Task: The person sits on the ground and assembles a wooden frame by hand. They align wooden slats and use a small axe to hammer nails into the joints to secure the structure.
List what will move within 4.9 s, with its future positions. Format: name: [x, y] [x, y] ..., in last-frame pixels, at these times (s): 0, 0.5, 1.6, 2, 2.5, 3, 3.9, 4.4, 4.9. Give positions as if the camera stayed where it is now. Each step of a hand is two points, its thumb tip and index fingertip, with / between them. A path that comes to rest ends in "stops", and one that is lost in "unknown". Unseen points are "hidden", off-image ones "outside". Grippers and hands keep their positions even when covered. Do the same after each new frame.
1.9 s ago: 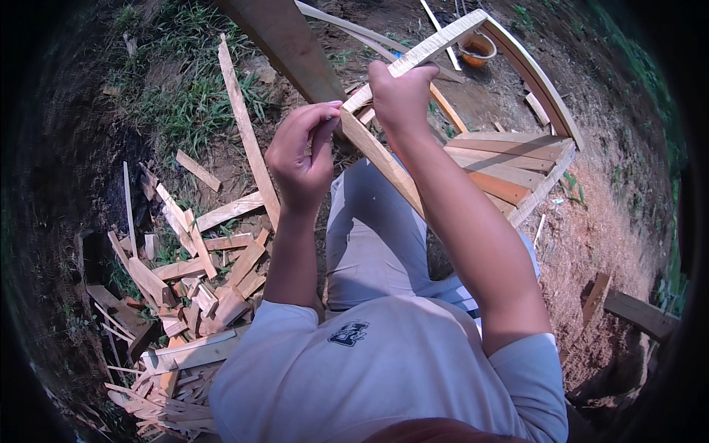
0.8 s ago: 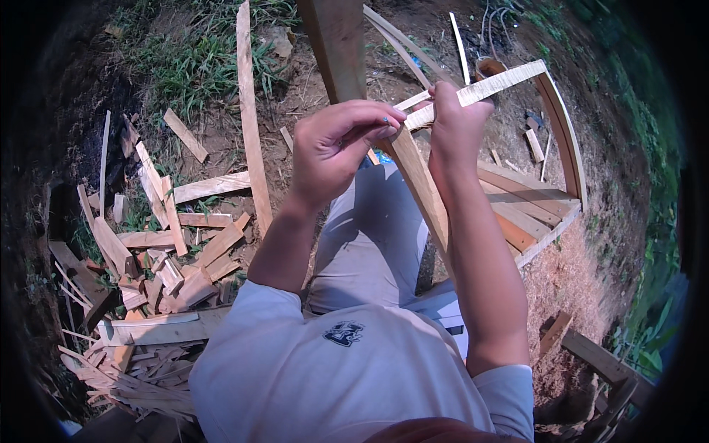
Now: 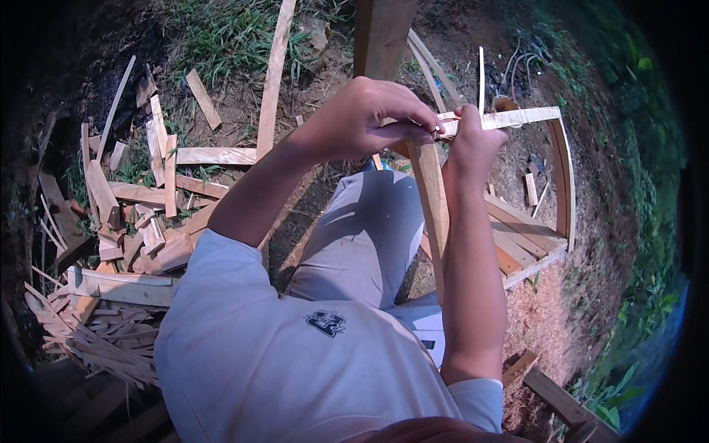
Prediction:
wooden chair frame: [501, 210] [496, 206] [458, 207] [468, 183] [468, 163] [497, 224] [524, 243] [469, 225] [462, 223]
small axe with dark handle: hidden hidden hidden hidden [366, 348] [381, 333] [470, 222] [503, 218] [493, 218]
left hand: [419, 136]/[433, 129] [421, 142]/[426, 135] [374, 97]/[383, 88] [386, 92]/[393, 83] [384, 79]/[388, 70] [396, 123]/[403, 121] [426, 145]/[431, 142] [426, 148]/[434, 137] [425, 144]/[432, 134]
right hand: [464, 106]/[476, 116] [461, 106]/[477, 119] [540, 337]/[548, 342] [348, 360]/[349, 363] [357, 351]/[356, 353] [374, 366]/[371, 365] [450, 268]/[471, 239] [464, 252]/[491, 228] [461, 249]/[486, 222]

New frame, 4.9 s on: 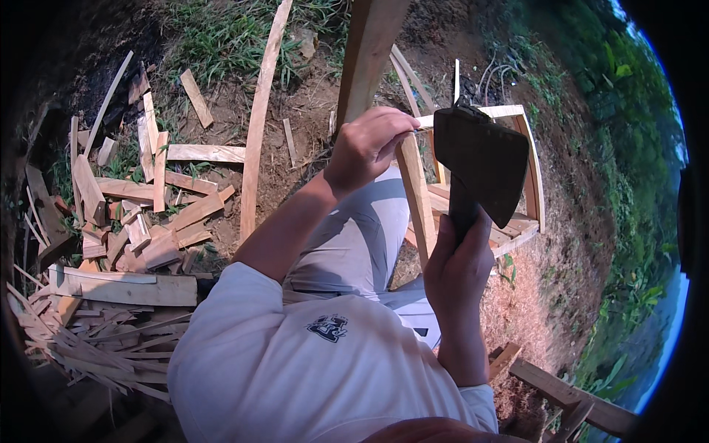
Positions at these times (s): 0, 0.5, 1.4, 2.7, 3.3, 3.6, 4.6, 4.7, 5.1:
wooden chair frame: [441, 202] [476, 205] [469, 200] [460, 198] [471, 196] [470, 192] [471, 182] stops
small axe with dark handle: [468, 190] [436, 174] [525, 258] [517, 245] [520, 245] [522, 244] stops
metal nail: [421, 131] hidden hidden [416, 100] stops
left hand: [407, 135]/[413, 126] [398, 131]/[408, 123] [395, 118]/[404, 116] [378, 107]/[389, 78] [389, 167]/[398, 150] [421, 204]/[455, 196] [411, 168]/[429, 137] [412, 165]/[428, 129] [411, 156]/[419, 122]
right hand: [442, 219]/[461, 195] [424, 206]/[445, 185] [496, 261]/[495, 265] [498, 231]/[502, 241] [500, 232]/[502, 240] [502, 235]/[502, 243] [516, 230]/[512, 238] stops

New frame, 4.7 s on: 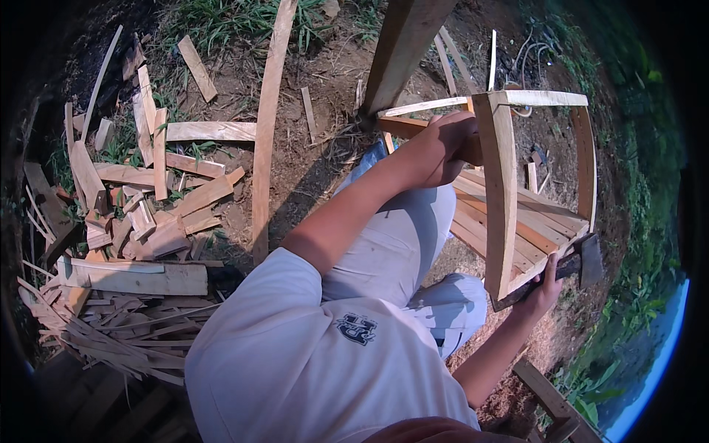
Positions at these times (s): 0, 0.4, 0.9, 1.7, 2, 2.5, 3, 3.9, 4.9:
small axe with dark handle: [563, 268] [562, 268] [558, 269] [556, 270] [557, 270] [556, 273] [556, 273] [559, 278] [582, 272]
left hand: [458, 165]/[483, 125] [458, 152]/[472, 112] [442, 130]/[454, 100] [446, 124]/[458, 102] [461, 138]/[466, 111] [482, 136]/[460, 107] [481, 137]/[457, 111] [486, 153]/[461, 112] [490, 159]/[464, 115]
right hand: [556, 253]/[549, 260] [553, 252]/[547, 262] [546, 255]/[542, 262] [543, 256]/[541, 265] [544, 256]/[541, 261] [544, 259]/[541, 263] [544, 259]/[541, 261] [548, 266]/[543, 265] [520, 278]/[547, 260]

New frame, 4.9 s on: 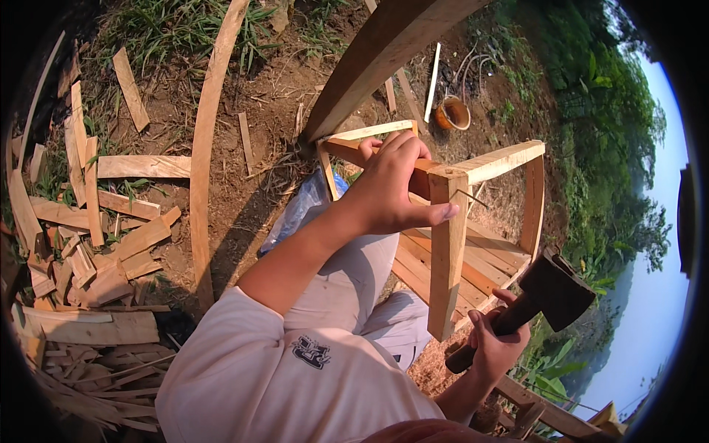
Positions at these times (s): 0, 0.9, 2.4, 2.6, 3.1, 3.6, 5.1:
wooden chair frame: [476, 238] [471, 225] [496, 279] [494, 280] [470, 252] [476, 253] [477, 256]
small axe with dark handle: [530, 306] [499, 288] [469, 261] [469, 261] [503, 269] [540, 302] [562, 294]
left hand: [446, 217]/[420, 165] [451, 221]/[423, 166] [454, 287]/[458, 274] [452, 276]/[453, 258] [442, 266]/[452, 251] [450, 268]/[449, 257] [452, 263]/[451, 251]
right hand: [471, 315]/[495, 295] [447, 303]/[458, 298] [431, 290]/[439, 281] [427, 291]/[439, 282] [473, 308]/[478, 284] [486, 313]/[484, 303] [503, 305]/[498, 294]

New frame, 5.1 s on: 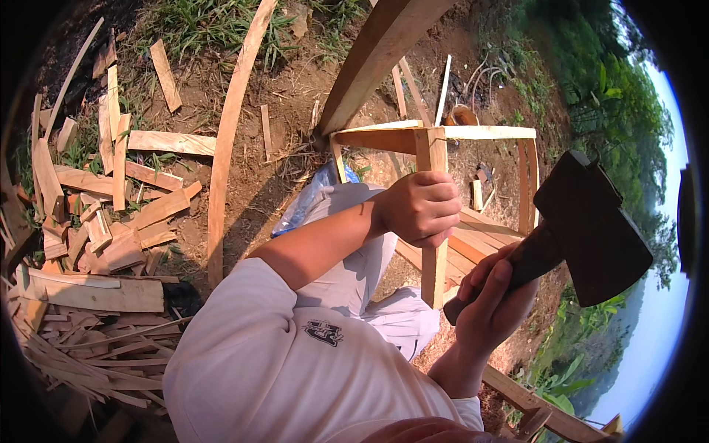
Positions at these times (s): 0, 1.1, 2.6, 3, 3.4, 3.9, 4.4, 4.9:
wooden chair frame: [471, 221] [470, 221] [453, 211] [461, 216] [462, 218] [446, 211] [462, 217] [457, 219]
small axe with dark handle: [554, 244] [506, 212] [480, 131] [520, 162] [500, 203] [476, 189] [535, 219] [493, 206]
left hand: [447, 228]/[445, 217] [453, 230]/[448, 219] [442, 137]/[451, 143] [453, 138]/[454, 147] stops
right hand: [494, 254]/[490, 249] [474, 240]/[478, 237] [445, 150]/[466, 135] [501, 186]/[491, 179] [479, 231]/[480, 229] [466, 229]/[477, 213] [498, 242]/[493, 237] [478, 237]/[477, 233]

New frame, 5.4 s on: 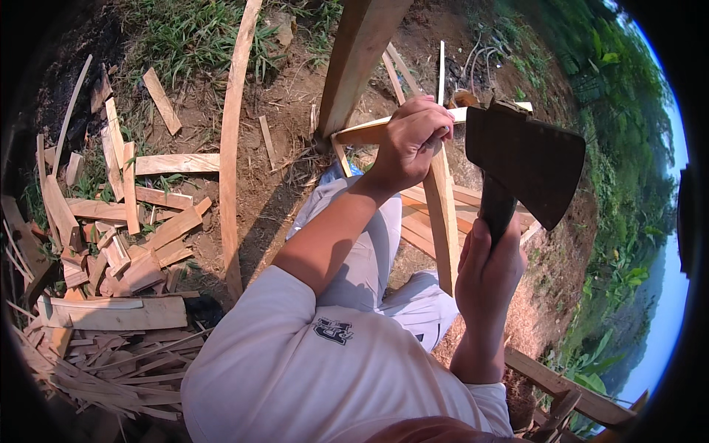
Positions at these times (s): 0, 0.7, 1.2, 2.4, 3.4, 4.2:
small axe with dark handle: [504, 188] [494, 174] [545, 196] [484, 167] [484, 172] [540, 193]
right hand: [485, 217]/[486, 209] [485, 205]/[481, 203] [499, 214]/[495, 207] [474, 208]/[479, 198] [478, 207]/[479, 201] [496, 209]/[491, 212]

